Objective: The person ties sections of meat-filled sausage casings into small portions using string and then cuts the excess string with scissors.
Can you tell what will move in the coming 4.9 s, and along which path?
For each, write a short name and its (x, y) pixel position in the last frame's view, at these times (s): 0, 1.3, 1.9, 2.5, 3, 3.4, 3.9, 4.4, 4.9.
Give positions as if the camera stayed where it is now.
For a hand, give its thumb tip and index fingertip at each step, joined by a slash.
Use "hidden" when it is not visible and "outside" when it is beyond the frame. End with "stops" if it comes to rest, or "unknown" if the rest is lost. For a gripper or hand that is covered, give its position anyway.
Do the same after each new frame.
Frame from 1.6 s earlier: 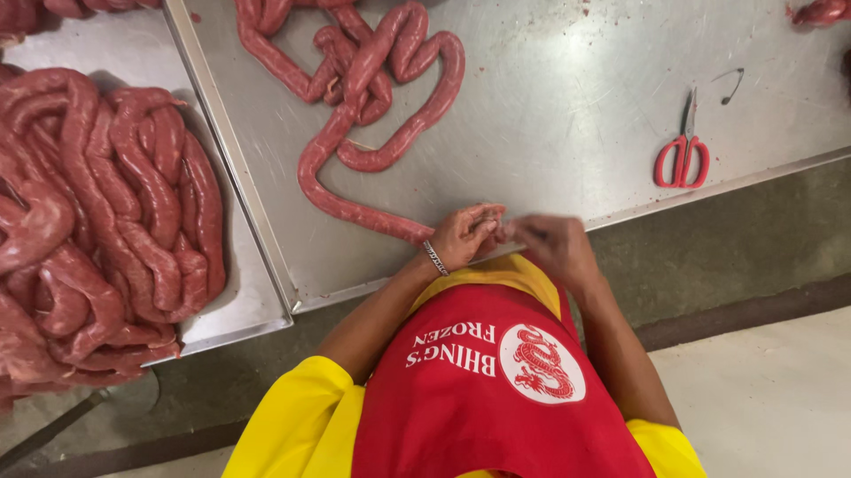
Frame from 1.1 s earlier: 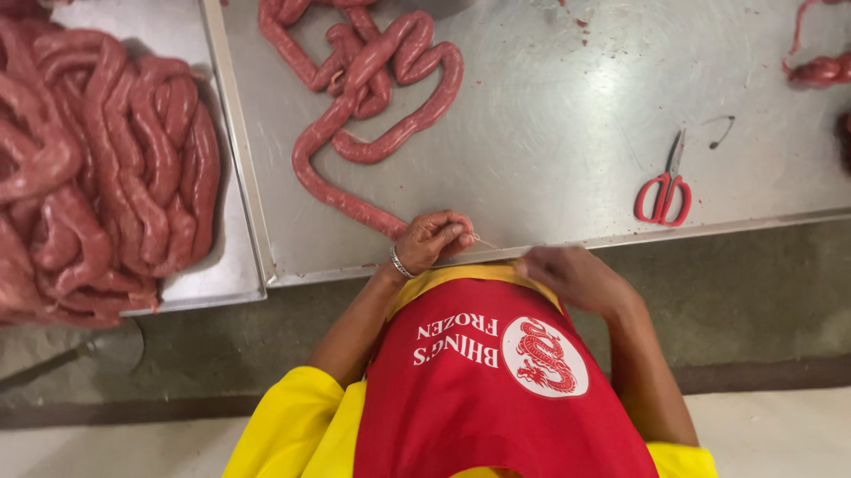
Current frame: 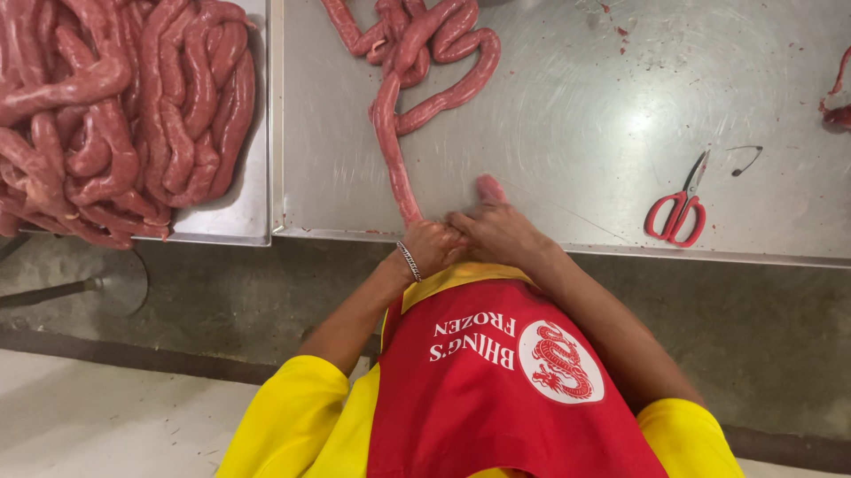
long meat-filled sausage casing: (386, 117) (413, 154) (397, 193) (410, 211) (412, 205) (422, 190) (433, 224) (429, 217) (398, 203)
left hand: (467, 249)/(462, 240) (401, 220)/(402, 208) (364, 175)/(357, 171) (372, 214)/(369, 207) (378, 203)/(376, 191) (391, 166)/(397, 144) (460, 254)/(436, 230) (444, 227)/(425, 218) (397, 210)/(379, 214)
right hand: (462, 248)/(449, 217) (449, 236)/(455, 218) (494, 242)/(513, 213) (469, 104)/(471, 91) (500, 148)/(508, 119) (485, 237)/(492, 221) (461, 242)/(474, 230) (494, 230)/(509, 217) (500, 220)/(511, 212)

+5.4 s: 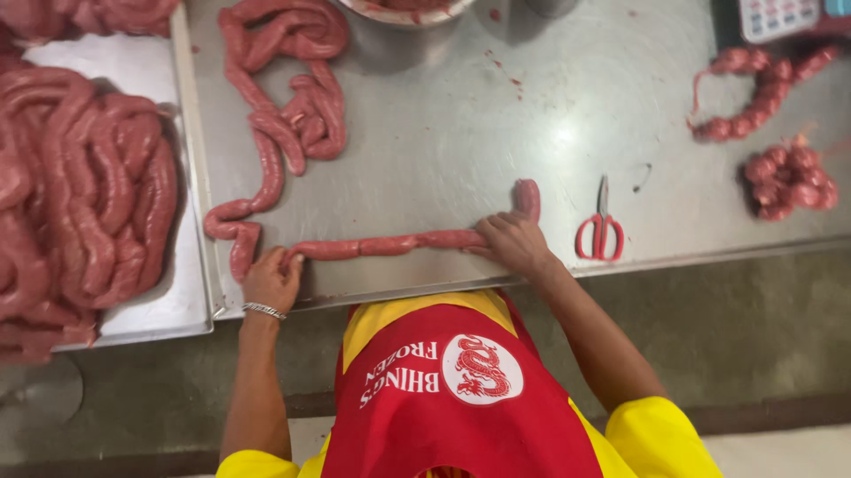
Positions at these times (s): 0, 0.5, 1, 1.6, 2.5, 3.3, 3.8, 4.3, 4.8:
long meat-filled sausage casing: (303, 250) (308, 256) (326, 259) (315, 263) (288, 259) (312, 261) (330, 258) (345, 237) (359, 240)
left hand: (295, 253)/(285, 257) (331, 270)/(310, 245) (354, 259)/(335, 243) (357, 264)/(342, 259) (336, 237)/(310, 224) (362, 242)/(326, 230) (377, 234)/(344, 225) (386, 235)/(360, 217) (390, 240)/(384, 222)
right hand: (471, 245)/(485, 229) (411, 266)/(406, 225) (389, 259)/(400, 243) (391, 263)/(404, 249) (499, 127)/(503, 109) (607, 3)/outside (503, 146)/(503, 110) (459, 226)/(469, 194) (418, 244)/(407, 220)

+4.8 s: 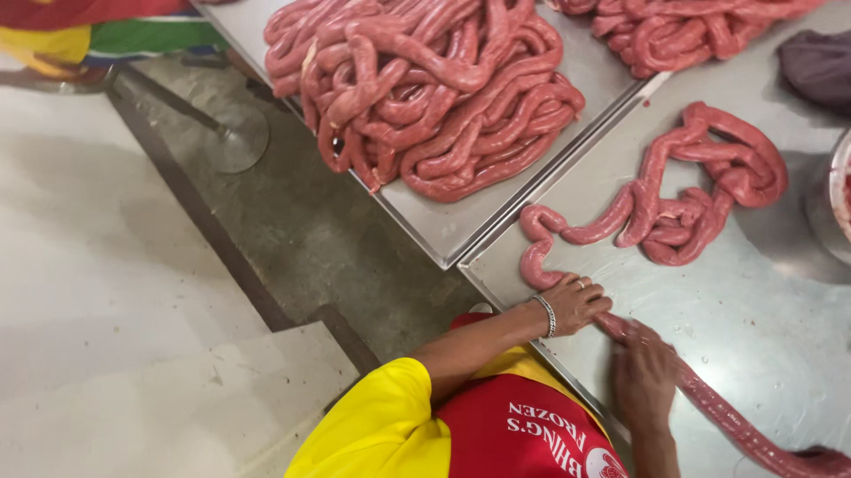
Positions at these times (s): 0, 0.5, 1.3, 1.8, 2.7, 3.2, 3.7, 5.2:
thin white string: hidden hidden hidden outside outside outside outside (651, 461)
left hand: (595, 321)/(609, 307) (616, 359)/(643, 341) (596, 399)/(593, 368) (624, 413)/(643, 381) (664, 406)/(638, 410) (646, 392)/(638, 406) (655, 424)/(646, 419) (652, 410)/(646, 399)
right hand: (621, 354)/(636, 330) (656, 390)/(669, 394) (646, 455)/(669, 445) outside outside outside outside outside

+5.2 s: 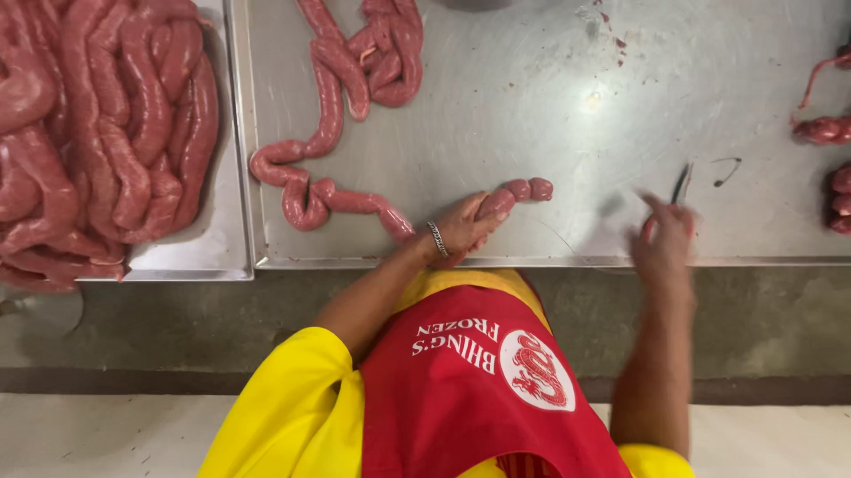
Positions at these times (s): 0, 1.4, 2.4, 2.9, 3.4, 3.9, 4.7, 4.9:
long meat-filled sausage casing: (362, 202) (374, 210) (365, 226) (377, 214) (368, 212) (360, 222) (368, 208) (367, 209)
thin white string: (558, 239) hidden (646, 364) (548, 246) (699, 303) (618, 362) (500, 239) (657, 304)
left hand: (506, 218)/(505, 208) (490, 222)/(492, 211) (474, 207)/(476, 223) (490, 226)/(484, 212) (483, 206)/(475, 235) (472, 201)/(474, 222) (476, 213)/(470, 229) (481, 217)/(472, 240)
right hand: (635, 241)/(638, 213) (637, 253)/(642, 227) (603, 369)/(596, 372) (567, 206)/(579, 172) (711, 325)/(707, 311) (566, 364)/(562, 371) (500, 280)/(501, 240) (701, 343)/(681, 323)

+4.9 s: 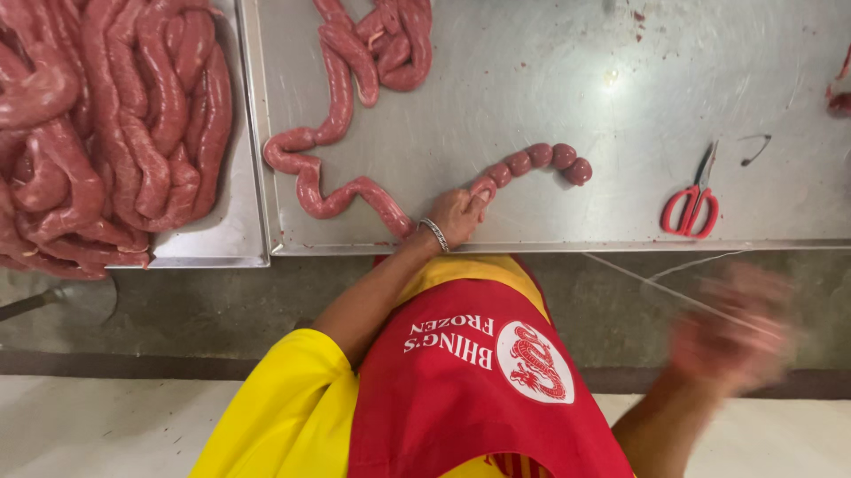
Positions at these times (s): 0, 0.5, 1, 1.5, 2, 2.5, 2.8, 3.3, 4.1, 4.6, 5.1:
long meat-filled sausage casing: (370, 190) (378, 200) (379, 194) (376, 198) (376, 206) (372, 205) (377, 197) (384, 200) (379, 203) (375, 197) (393, 201)
thin white string: (665, 288) (721, 324) (528, 230) (502, 217) (642, 334) (636, 291) (586, 260) (481, 196) (651, 328) (585, 268) (497, 188)
left hand: (486, 199)/(477, 223) (479, 196)/(474, 206) (488, 208)/(491, 226) (478, 190)/(481, 197) (468, 199)/(468, 204) (489, 217)/(494, 217) (487, 214)/(492, 217) (471, 177)/(488, 186) (480, 197)/(481, 213) (486, 208)/(493, 212) (488, 172)/(504, 182)
right hand: (709, 329)/(689, 308) (590, 351)/(583, 361) (577, 244)/(609, 206) (518, 249)/(510, 204) (607, 339)/(597, 344) (706, 262)/(702, 250) (505, 184)/(497, 151) (537, 279)/(535, 263) (632, 348)/(624, 343) (508, 186)/(506, 147) (548, 286)/(541, 258)

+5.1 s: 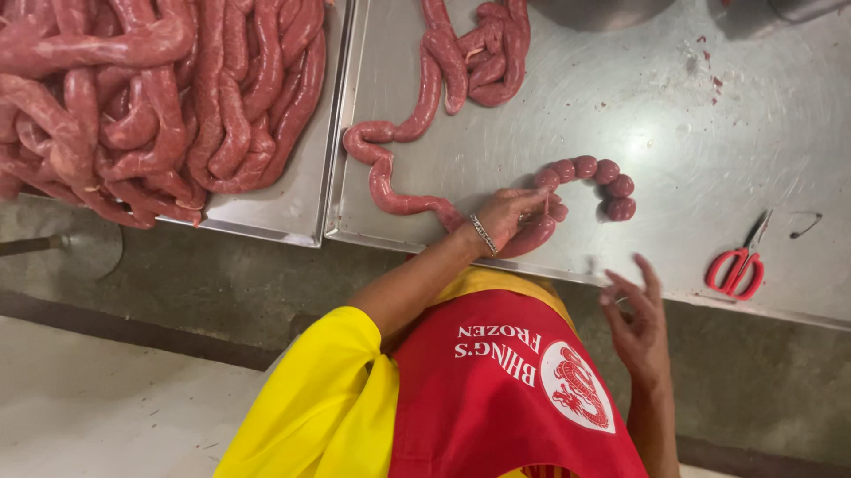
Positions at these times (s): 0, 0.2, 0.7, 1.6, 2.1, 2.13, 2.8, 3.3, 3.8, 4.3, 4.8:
long meat-filled sausage casing: (439, 206) (445, 210) (438, 212) (418, 219) (408, 211) (409, 213) (436, 221) (460, 227) (462, 227) (462, 222) (447, 216)
thin white string: (548, 207) (639, 327) (659, 389) (683, 342) (700, 312) (708, 320) (585, 231) (585, 221) (780, 285) (612, 256) (651, 343)
left hand: (540, 190)/(553, 202) (551, 212)/(557, 223) (543, 198)/(549, 213) (512, 240)/(492, 226) (490, 242)/(477, 217) (487, 244)/(475, 218) (543, 212)/(531, 206) (559, 201)/(554, 204) (570, 201)/(568, 193) (573, 206)/(556, 231) (553, 213)/(553, 230)
right hand: (588, 309)/(584, 281) (660, 362)/(651, 354) (655, 409)/(654, 417) (530, 246)/(552, 215) (740, 345)/(728, 343) (762, 362)/(751, 363) (613, 186)/(649, 166) (610, 129)/(636, 100) (637, 157)/(642, 119) (602, 280)/(609, 253) (659, 350)/(651, 344)

